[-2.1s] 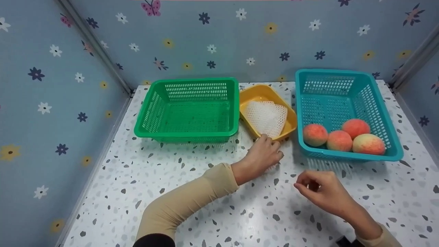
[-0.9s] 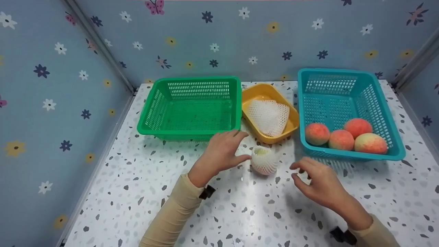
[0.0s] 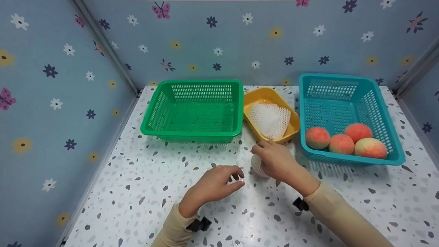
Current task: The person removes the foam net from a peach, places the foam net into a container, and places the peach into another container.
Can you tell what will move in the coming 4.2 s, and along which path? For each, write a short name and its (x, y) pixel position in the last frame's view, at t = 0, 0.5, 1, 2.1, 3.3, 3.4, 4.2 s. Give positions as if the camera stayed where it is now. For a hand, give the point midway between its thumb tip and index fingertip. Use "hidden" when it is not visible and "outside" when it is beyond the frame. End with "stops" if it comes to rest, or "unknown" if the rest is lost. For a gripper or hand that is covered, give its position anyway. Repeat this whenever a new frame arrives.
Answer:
yellowish peach: (261, 165) (267, 163) (270, 160) (263, 161) stops
white foam net: (259, 165) (266, 163) (269, 158) (271, 153) (288, 127) (287, 120) (271, 91)
left hand: (239, 177) (242, 175) (241, 173) (242, 171) (239, 160) (239, 158) (242, 156)
right hand: (252, 153) (262, 149) (267, 145) (276, 138) (298, 118) (296, 112) (274, 85)

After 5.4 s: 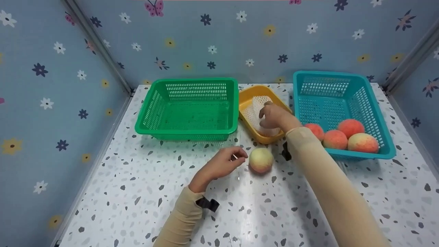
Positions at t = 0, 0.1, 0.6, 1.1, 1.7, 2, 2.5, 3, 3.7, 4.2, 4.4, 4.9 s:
yellowish peach: (261, 161) (261, 161) (261, 161) (261, 161) (261, 161) (261, 161) (261, 161) (260, 160) (259, 160) (266, 160) (276, 157) (307, 143)
white foam net: (262, 110) (263, 110) (262, 109) (261, 108) (272, 107) stops
left hand: (241, 155) (241, 155) (240, 155) (240, 154) (240, 154) (236, 154) (231, 159) (231, 164) (232, 165) (234, 158) (235, 156) (236, 155)
right hand: (255, 118) (255, 115) (254, 117) (255, 115) (263, 113) (269, 125) (265, 143) (250, 156) (247, 158) (255, 158) (265, 158) (297, 145)

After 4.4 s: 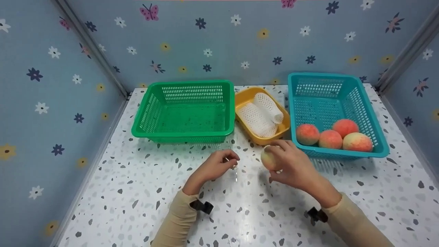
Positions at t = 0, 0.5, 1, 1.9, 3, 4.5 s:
yellowish peach: (272, 158) (302, 144) (323, 126) (321, 117) (318, 120) (315, 120)
right hand: (262, 159) (292, 146) (312, 125) (312, 114) (307, 116) (311, 115)

